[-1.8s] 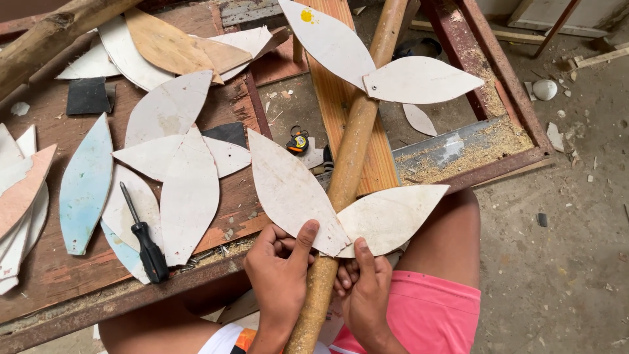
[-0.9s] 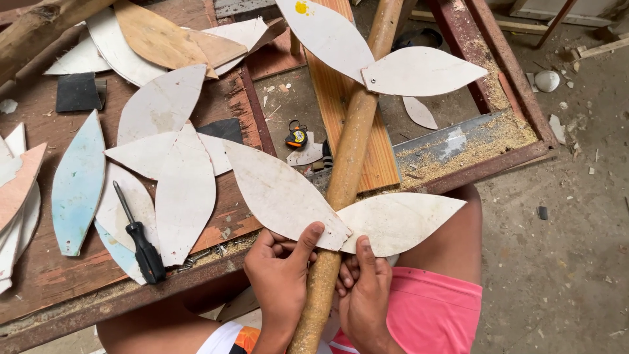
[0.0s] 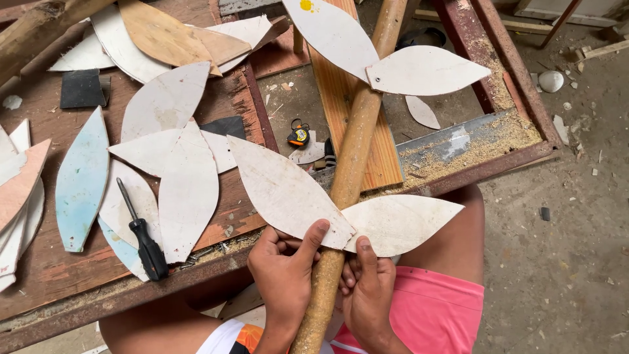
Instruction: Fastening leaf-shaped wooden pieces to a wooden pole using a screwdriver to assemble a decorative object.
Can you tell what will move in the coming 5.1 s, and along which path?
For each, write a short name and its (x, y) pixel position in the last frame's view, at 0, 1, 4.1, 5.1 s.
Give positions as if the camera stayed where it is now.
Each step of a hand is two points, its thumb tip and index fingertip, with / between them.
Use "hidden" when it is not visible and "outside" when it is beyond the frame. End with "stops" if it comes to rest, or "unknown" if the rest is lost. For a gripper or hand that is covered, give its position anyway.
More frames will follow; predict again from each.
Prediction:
right hand: (366, 239)/(358, 269) (363, 240)/(360, 274) (370, 212)/(376, 217) (415, 206)/(416, 213)

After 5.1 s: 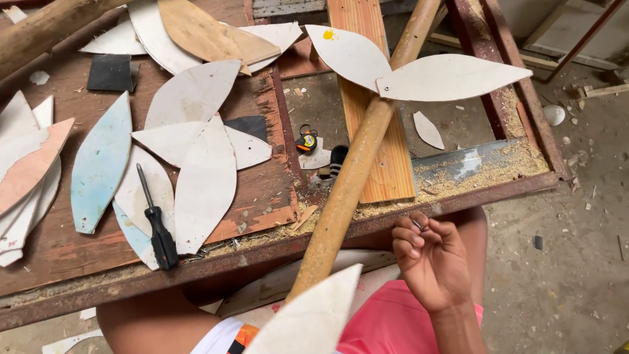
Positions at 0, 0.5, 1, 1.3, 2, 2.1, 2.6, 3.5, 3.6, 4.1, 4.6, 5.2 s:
white leaf-shaped wooden piece: hidden hidden (263, 266) (351, 178) (343, 142) (343, 147) (370, 148) (374, 132) (376, 130) (381, 125) stops
white leaf-shaped wooden piece: hidden hidden (363, 313) (456, 219) (470, 255) (467, 255) (471, 223) (417, 186) (413, 183) (416, 178) (413, 174) (414, 169)
wooden pole with attached white leaves: (354, 169) (354, 169) (319, 154) (324, 161) (296, 137) (284, 134) (273, 144) stops
small metal screw: (419, 225) hidden hidden hidden hidden hidden hidden (399, 136) (396, 134) (397, 127) (399, 128) (401, 130)
right hand: (432, 223)/(432, 229) (451, 199)/(450, 195) (458, 200)/(454, 188) (505, 180)/(502, 173) (482, 206)/(483, 199) (478, 208)/(479, 201) (498, 175)/(498, 177) (400, 140)/(409, 137) (396, 138)/(405, 135) (398, 130)/(401, 128) (410, 136)/(407, 132) (405, 131)/(405, 126)

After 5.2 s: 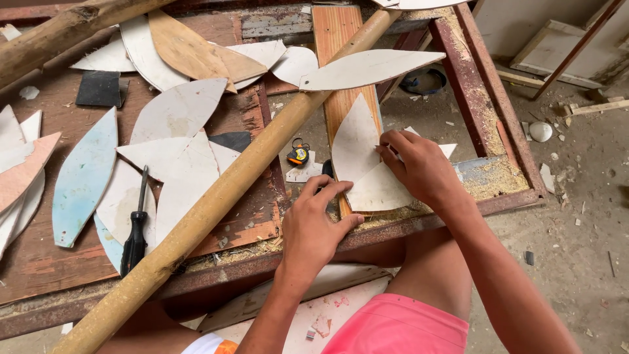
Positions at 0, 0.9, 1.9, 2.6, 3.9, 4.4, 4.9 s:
white leaf-shaped wooden piece: (391, 186) (405, 169) (401, 170) (401, 169) (400, 169) (397, 182) (400, 183)
black-handled screwdriver: (137, 223) (137, 223) (137, 223) (137, 223) (137, 223) (137, 223) (147, 198)
small metal screw: (378, 148) hidden hidden (358, 196) hidden hidden hidden
left hand: (363, 219)/(349, 186) (355, 205)/(350, 191) (351, 208)/(349, 191) (350, 209)/(347, 192) (350, 207)/(353, 202) (349, 202)/(350, 201) (355, 203)/(356, 205)
right hand: (382, 149)/(382, 144) (366, 199)/(356, 194) (363, 200)/(360, 200) (366, 198)/(359, 194) (363, 203)/(362, 204) (271, 220)/(263, 214) (126, 239)/(117, 247)

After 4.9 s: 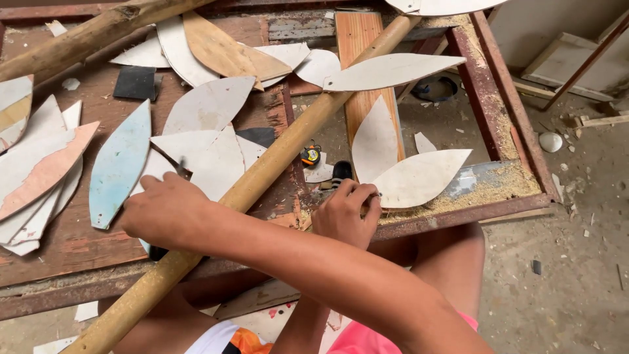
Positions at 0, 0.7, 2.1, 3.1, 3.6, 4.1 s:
black-handled screwdriver: (175, 187) (440, 185) (419, 176) (418, 180) (415, 182) (417, 187)
left hand: (373, 198)/(373, 199) (375, 201)/(373, 195) (383, 207)/(372, 188) (377, 200)/(376, 194) (377, 198)/(375, 192) (394, 200)/(382, 181)
right hand: (154, 225)/(146, 233) (451, 194)/(461, 172) (455, 188)/(434, 156) (451, 194)/(432, 165) (421, 189)/(462, 179) (415, 176)/(491, 202)

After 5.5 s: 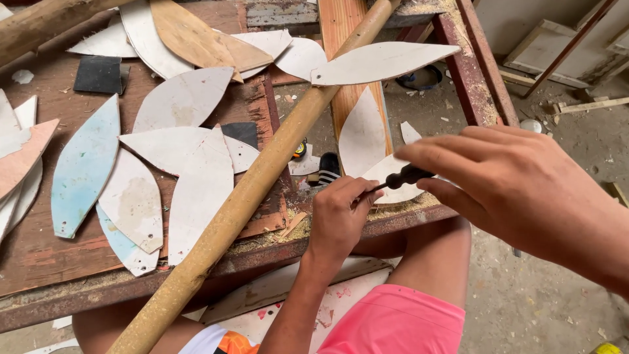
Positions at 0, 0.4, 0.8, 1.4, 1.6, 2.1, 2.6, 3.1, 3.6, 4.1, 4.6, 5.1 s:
white leaf-shaped wooden piece: (397, 177) (404, 171) (402, 176) (406, 176) (403, 175) (407, 172) (410, 167) (405, 168) stops
right hand: (424, 186)/(411, 153) (405, 163)/(461, 187) (395, 154)/(442, 155) (409, 169)/(471, 168) (397, 168)/(481, 178) (443, 181)/(431, 149) (412, 173)/(485, 190) (442, 198)/(419, 177) (411, 178)/(463, 180) (402, 189)/(411, 149) (396, 171)/(467, 188) (438, 184)/(427, 164)

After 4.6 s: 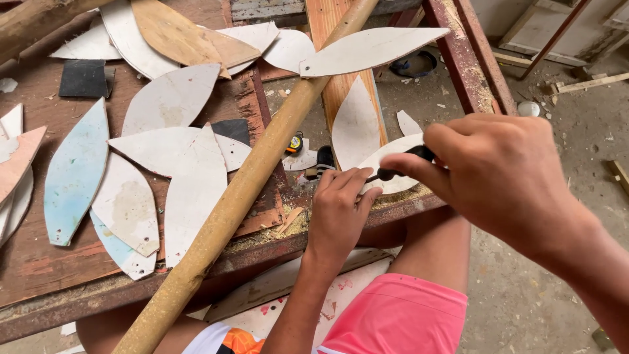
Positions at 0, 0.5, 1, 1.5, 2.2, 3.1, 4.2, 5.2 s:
white leaf-shaped wooden piece: (394, 158) (397, 161) (397, 176) (396, 174) (394, 166) stops
right hand: (387, 161)/(460, 174) (430, 172)/(417, 152) (391, 144)/(457, 168) (419, 173)/(411, 144) (404, 164)/(455, 162) (420, 164)/(440, 149) (430, 169)/(426, 153) (424, 166)/(430, 144)

